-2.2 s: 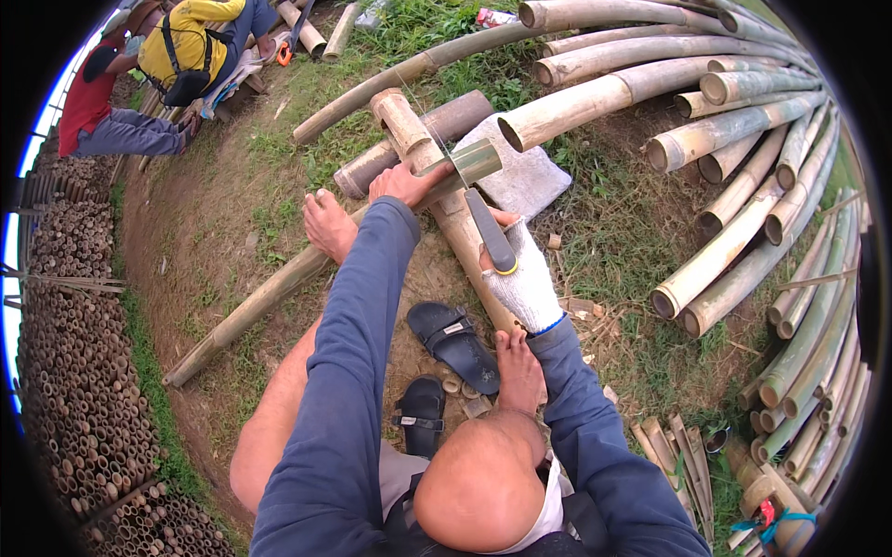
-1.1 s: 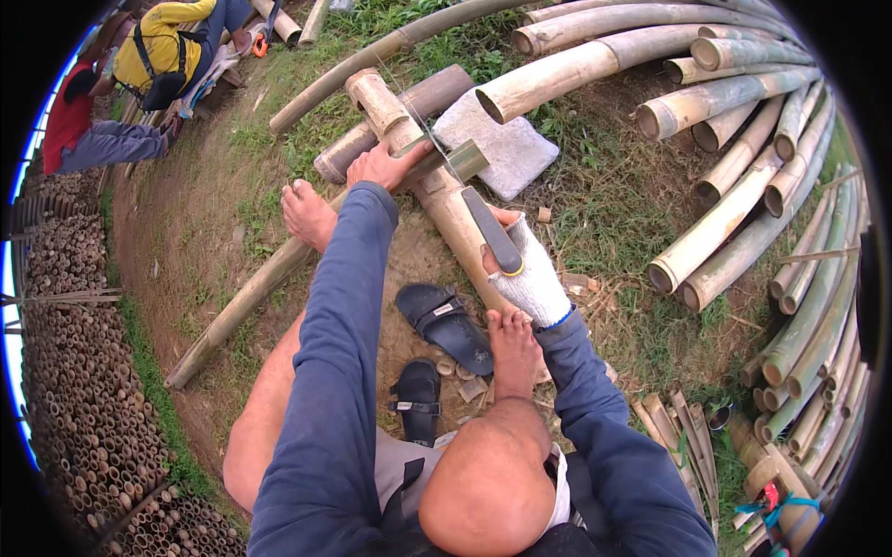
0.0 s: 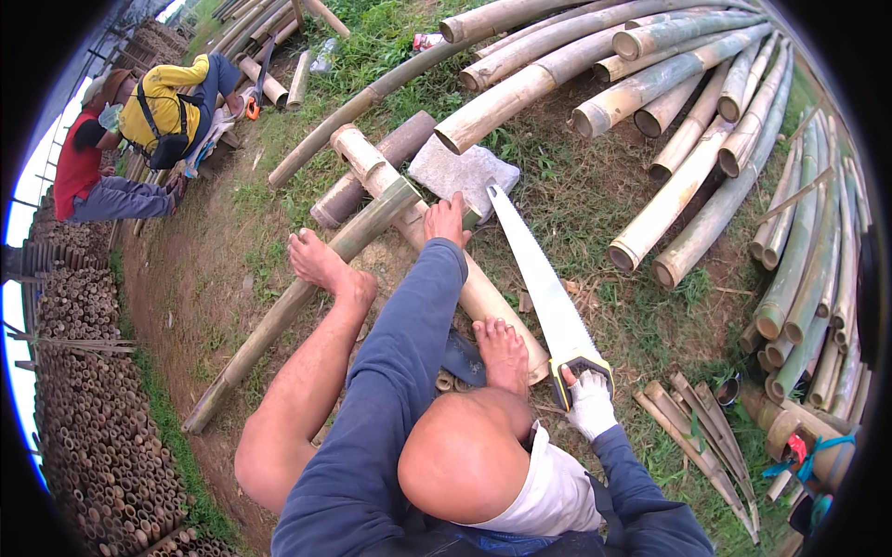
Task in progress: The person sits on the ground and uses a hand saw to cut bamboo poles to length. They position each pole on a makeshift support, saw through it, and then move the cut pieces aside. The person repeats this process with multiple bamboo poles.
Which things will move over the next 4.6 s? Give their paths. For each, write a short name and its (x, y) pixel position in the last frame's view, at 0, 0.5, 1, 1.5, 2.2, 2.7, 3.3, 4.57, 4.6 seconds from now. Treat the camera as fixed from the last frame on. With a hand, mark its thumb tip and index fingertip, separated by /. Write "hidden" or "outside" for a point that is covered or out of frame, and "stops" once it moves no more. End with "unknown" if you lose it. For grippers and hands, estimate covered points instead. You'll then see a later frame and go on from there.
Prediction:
medium-length tan-green bamboo pole: (300, 292) (300, 292) (300, 292) (300, 292) (309, 385) (299, 388) (342, 484) (412, 532) (412, 532)
short green bamboo piece: (467, 217) (585, 382) (645, 493) hidden hidden hidden hidden hidden hidden
left hand: (467, 235)/(456, 194) (521, 369)/(529, 323) (433, 215)/(438, 194) (275, 311)/(269, 281) (328, 362)/(302, 369) (293, 373)/(311, 372) (321, 486)/(336, 467) outside outside
right hand: (571, 402)/(567, 369) (524, 332)/(525, 311) (658, 478)/(654, 482) (650, 479)/(668, 478) (497, 241)/(505, 233) (488, 216)/(502, 208) (357, 202)/(370, 174) (350, 335)/(332, 332) (351, 326)/(331, 324)

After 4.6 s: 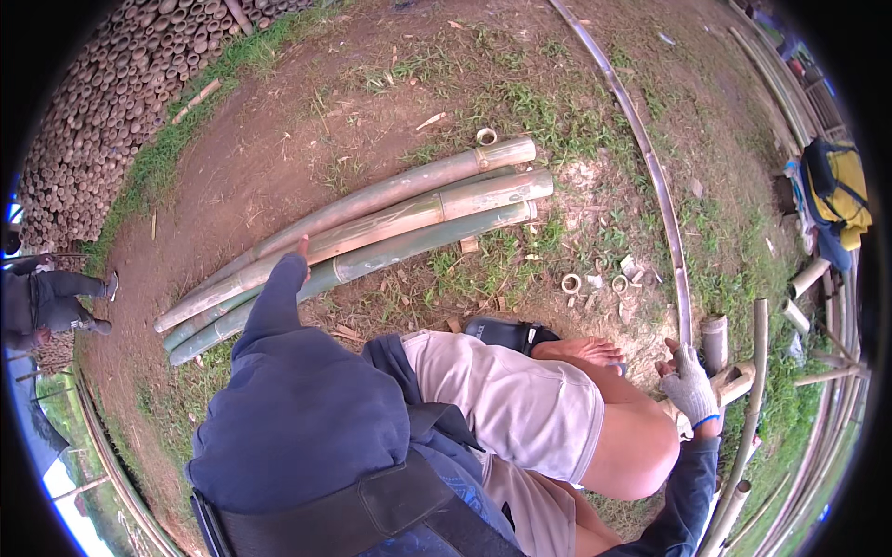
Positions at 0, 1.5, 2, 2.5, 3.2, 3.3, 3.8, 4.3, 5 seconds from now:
medium-length tan-green bamboo pole: (362, 230) (476, 163) hidden hidden hidden hidden hidden hidden hidden
left hand: (322, 238)/(300, 246) (516, 144)/(513, 124) (561, 184)/(561, 165) (569, 202)/(572, 184) (606, 242)/(609, 231) (625, 261)/(633, 251) (708, 424)/(718, 425) (680, 501)/(703, 487) outside
right hand: (660, 367)/(668, 341) (600, 432)/(610, 420) (599, 430)/(607, 420) (586, 454)/(599, 445) (618, 520)/(625, 531) (607, 546)/outside outside outside (578, 555)/outside

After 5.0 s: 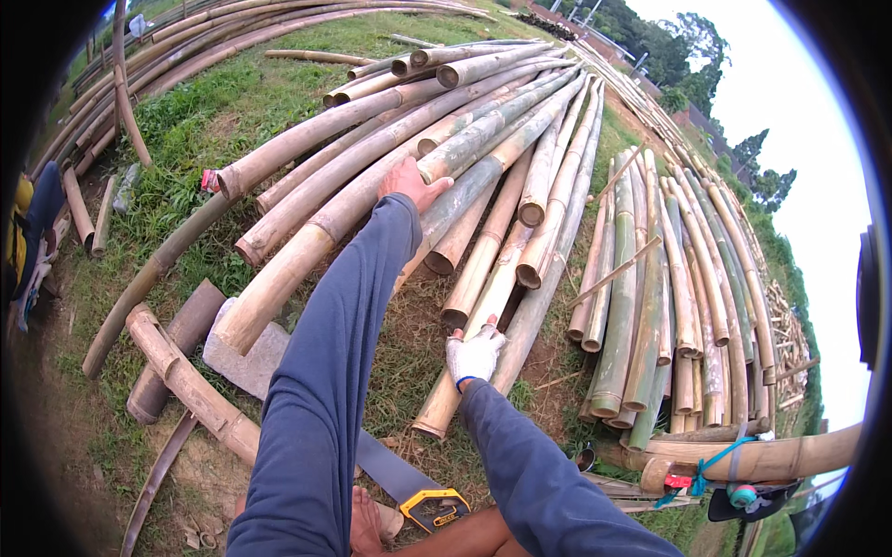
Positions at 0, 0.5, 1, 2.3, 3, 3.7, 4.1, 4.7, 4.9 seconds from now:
long green bamboo pole: (505, 111) (521, 118) (514, 163) (417, 197) (313, 343) (271, 403) (266, 446) (194, 516) (170, 545)
left hand: (448, 178)/(408, 163) (447, 195)/(413, 181) (358, 276)/(317, 234) (353, 268)/(322, 228) (189, 513)/(146, 462) outside (233, 534)/(180, 480) (232, 526)/(190, 498) (233, 527)/(188, 498)
right hand: (459, 333)/(498, 316) (458, 332)/(498, 314) (460, 329)/(498, 311) (459, 329)/(497, 308) (459, 323)/(500, 304) (462, 317)/(501, 298) (459, 320)/(501, 302) (468, 313)/(506, 295) (474, 307)/(512, 287)

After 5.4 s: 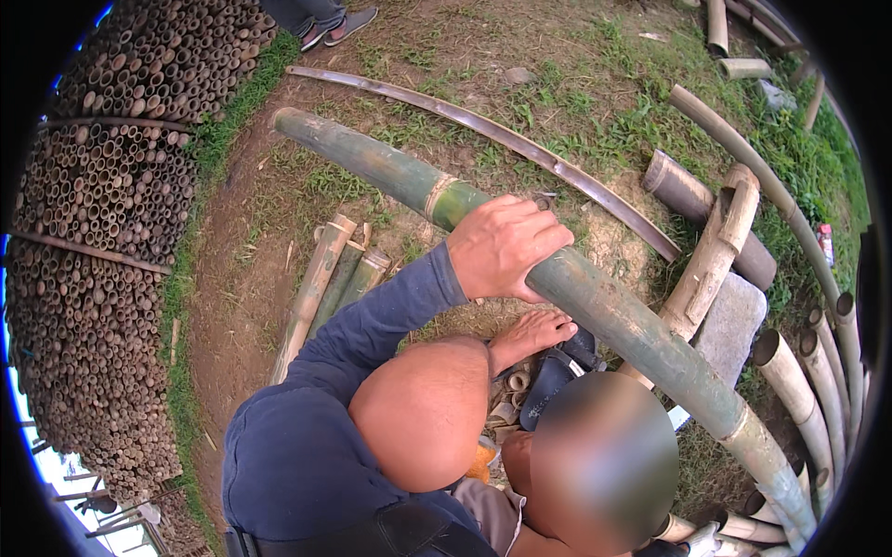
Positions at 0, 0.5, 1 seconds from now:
long green bamboo pole: (669, 362) (674, 361) (704, 385)
left hand: (544, 293)/(562, 239) (543, 302)/(550, 235) (387, 162)/(407, 150)
right hand: (711, 479)/(712, 495) (722, 459)/(711, 435) (764, 492)/(764, 437)

